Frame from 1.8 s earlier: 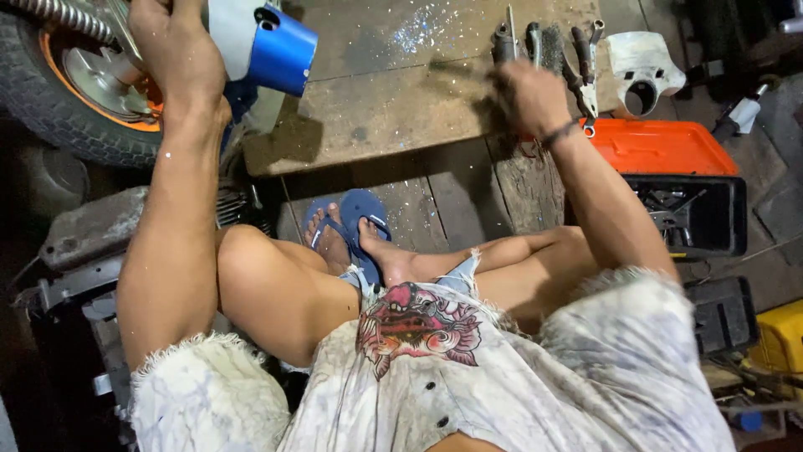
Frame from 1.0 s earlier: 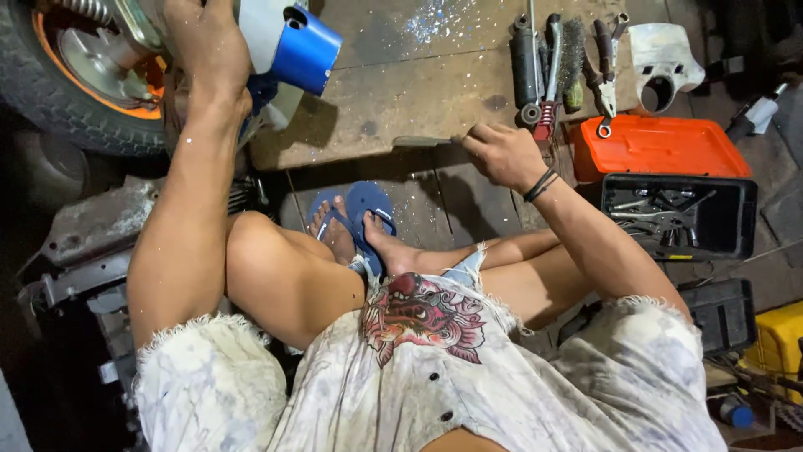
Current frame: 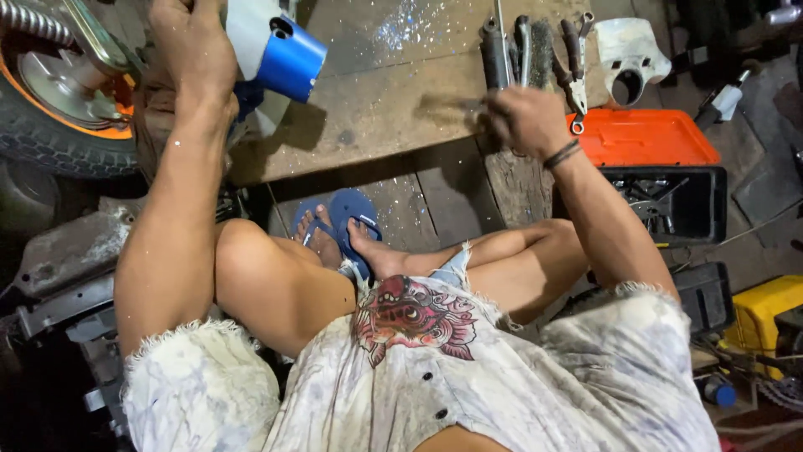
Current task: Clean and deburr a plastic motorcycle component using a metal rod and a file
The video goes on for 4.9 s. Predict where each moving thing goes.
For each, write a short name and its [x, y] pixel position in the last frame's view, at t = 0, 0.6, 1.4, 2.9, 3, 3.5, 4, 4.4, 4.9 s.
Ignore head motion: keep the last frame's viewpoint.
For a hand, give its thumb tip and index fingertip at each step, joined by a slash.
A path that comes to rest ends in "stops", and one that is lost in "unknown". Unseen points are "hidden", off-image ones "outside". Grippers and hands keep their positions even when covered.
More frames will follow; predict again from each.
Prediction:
blue and white handlebar housing: [263, 48] [286, 44] [292, 39] [278, 37] [275, 36] [254, 29] [244, 34] [243, 30] [246, 38]
small dark flat brush: [462, 105] [496, 78] [505, 55] [458, 62] [431, 110] [407, 99] [399, 103] [403, 82] [446, 32]
left hand: outside/[196, 16] outside outside/[219, 2] outside/[215, 12] outside/[214, 14] outside/[191, 15] outside/[184, 20] outside/[181, 21] outside/[191, 23]
right hand: [486, 109]/[488, 101] [513, 84]/[516, 82] [502, 52]/[543, 61] [479, 77]/[488, 71] [458, 120]/[460, 107] [436, 110]/[430, 98] [421, 120]/[423, 111] [413, 104]/[431, 99] [454, 57]/[464, 71]

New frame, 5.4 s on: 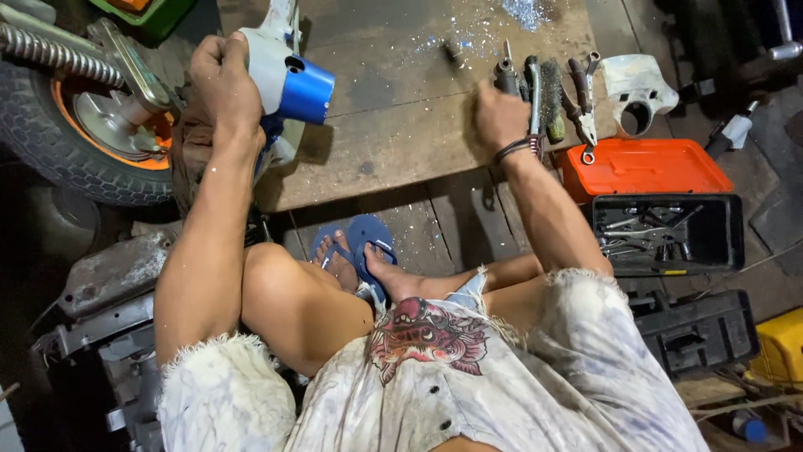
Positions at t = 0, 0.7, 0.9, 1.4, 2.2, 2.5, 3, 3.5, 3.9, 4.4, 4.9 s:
blue and white handlebar housing: [277, 80] [289, 75] [291, 72] [283, 72] [272, 70] [277, 75] [270, 66] [266, 69] [264, 75] [265, 71] [267, 59]
small dark flat brush: [465, 73] [470, 80] [376, 132] [437, 72] [377, 103] [430, 76] [356, 140] [414, 75] [474, 48] [437, 45] [422, 39]
left hand: [235, 37]/[229, 70] [250, 32]/[239, 66] [252, 31]/[243, 65] [243, 33]/[232, 65] [227, 32]/[221, 64] [236, 44]/[238, 64] [225, 35]/[230, 58] [219, 31]/[212, 67] [216, 35]/[220, 67] [217, 32]/[216, 66] [218, 26]/[219, 59]
right hand: [471, 89]/[484, 90] [476, 93]/[483, 112] [400, 155]/[406, 146] [446, 102]/[456, 109] [393, 130]/[403, 122] [447, 104]/[445, 96] [384, 149]/[386, 147] [440, 84]/[443, 116] [479, 65]/[480, 81] [453, 73]/[456, 68] [436, 64]/[442, 64]

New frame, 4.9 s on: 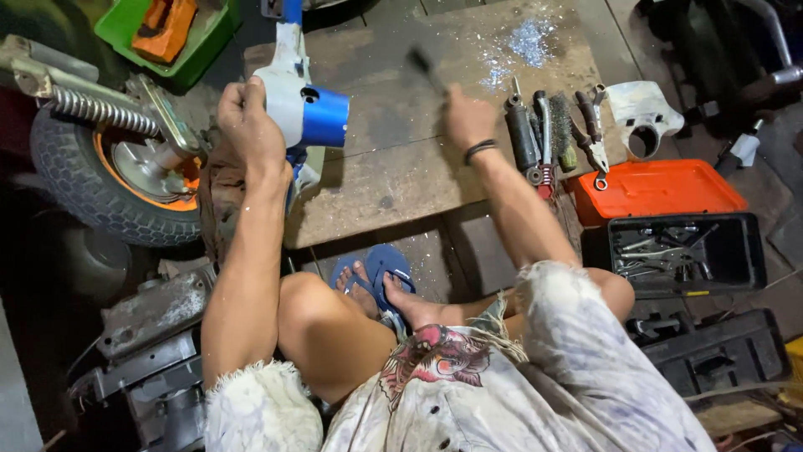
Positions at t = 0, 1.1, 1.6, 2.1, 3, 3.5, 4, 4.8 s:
blue and white handlebar housing: [296, 108] [299, 109] [311, 112] [332, 108] [351, 120] [347, 118] [351, 129] [362, 135]
small dark flat brush: [434, 78] [422, 43] [430, 43] [440, 83] [461, 92] [463, 123] [467, 128] [483, 134]
left hand: [252, 81]/[253, 111] [259, 82]/[259, 114] [275, 85]/[270, 117] [302, 84]/[305, 106] [322, 89]/[310, 120] [316, 91]/[316, 114] [325, 93]/[313, 123] [341, 98]/[329, 125]
right hand: [448, 100]/[453, 100] [437, 65]/[437, 61] [448, 67]/[445, 58] [463, 111]/[456, 101] [464, 111]/[477, 110] [487, 144]/[490, 141] [482, 150]/[501, 148] [495, 151]/[509, 152]

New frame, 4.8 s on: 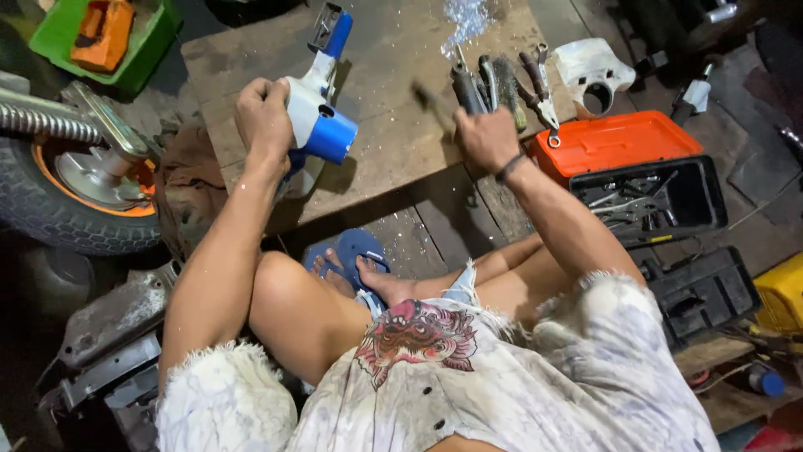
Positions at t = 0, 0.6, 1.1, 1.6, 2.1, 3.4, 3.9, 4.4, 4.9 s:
blue and white handlebar housing: [309, 118] [325, 110] [352, 87] [360, 93] [365, 105] [350, 90] [357, 98] [349, 95] [322, 91]
small dark flat brush: [439, 108] [460, 62] [534, 69] [530, 77] stops
thin round metal file: [472, 80] [472, 80] [472, 80] [472, 80] [466, 72] [439, 101] [413, 92] [398, 90] [365, 62]
left hand: [282, 83]/[272, 111] [297, 80]/[281, 106] [325, 57]/[318, 82] [337, 57]/[331, 80] [347, 72]/[340, 94] [331, 62]/[318, 49] [340, 70]/[335, 65] [321, 112]/[316, 102] [300, 117]/[295, 115]
right hand: [451, 124]/[467, 123] [470, 68]/[475, 75] [541, 92]/[537, 91] [496, 76]/[502, 74] [462, 47]/[476, 58] [442, 94]/[441, 90] [391, 119]/[400, 100] [377, 114]/[393, 90] [339, 90]/[365, 73]

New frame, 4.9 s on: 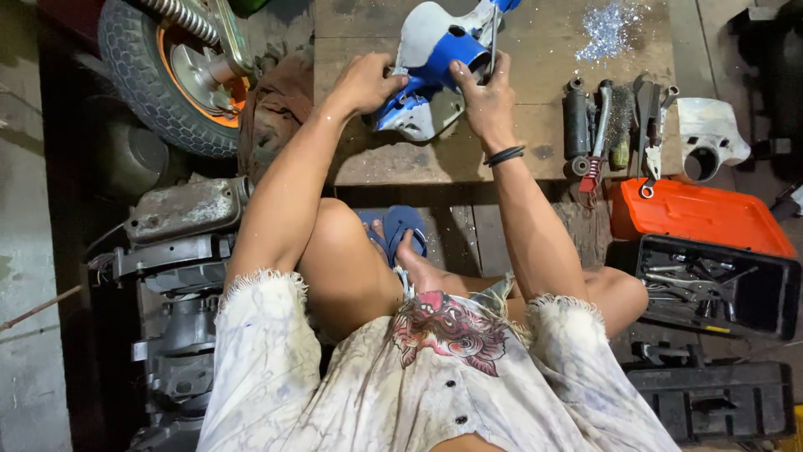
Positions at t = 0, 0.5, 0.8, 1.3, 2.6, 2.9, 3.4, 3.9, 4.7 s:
blue and white handlebar housing: [437, 60] [426, 57] [439, 70] [443, 89] [440, 98] [440, 93] [437, 92] [429, 78] [435, 82]
thin round metal file: [493, 44] [476, 26] [475, 20] [437, 48] [576, 71] [577, 80] [497, 101] [497, 62] [566, 94]
left hand: [405, 79]/[400, 75] [397, 75]/[384, 67] [421, 102]/[408, 104] [427, 150]/[403, 144] [411, 118]/[416, 90] [405, 118]/[428, 41] [413, 123]/[417, 55] [439, 120]/[413, 60] [436, 124]/[423, 65]
right hand: [456, 64]/[485, 56] [433, 42]/[465, 41] [437, 41]/[467, 23] [420, 88]/[442, 47] [574, 79]/[561, 74] [558, 89]/[546, 89] [477, 121]/[480, 123] [488, 78]/[489, 78] [575, 88]/[563, 90]

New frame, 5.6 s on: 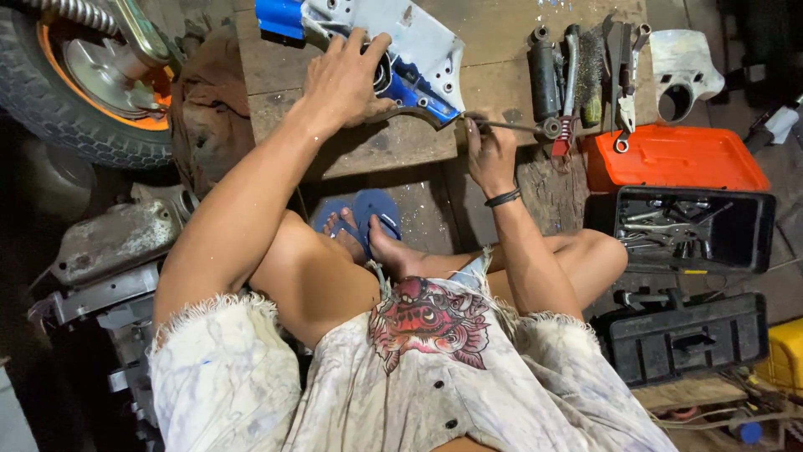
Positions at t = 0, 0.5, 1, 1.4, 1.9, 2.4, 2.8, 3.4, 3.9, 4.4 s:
thin round metal file: [508, 126] [526, 140] [509, 139] [508, 139] [502, 143] [512, 146] [501, 150] [513, 145] [510, 146] [517, 103]
right hand: [471, 120]/[467, 117] [487, 124]/[482, 120] [476, 120]/[470, 118] [476, 118]/[471, 117] [471, 121]/[467, 117] [480, 122]/[474, 119] [472, 125]/[470, 122] [481, 124]/[474, 122] [478, 122]/[472, 122] [478, 107]/[475, 108]

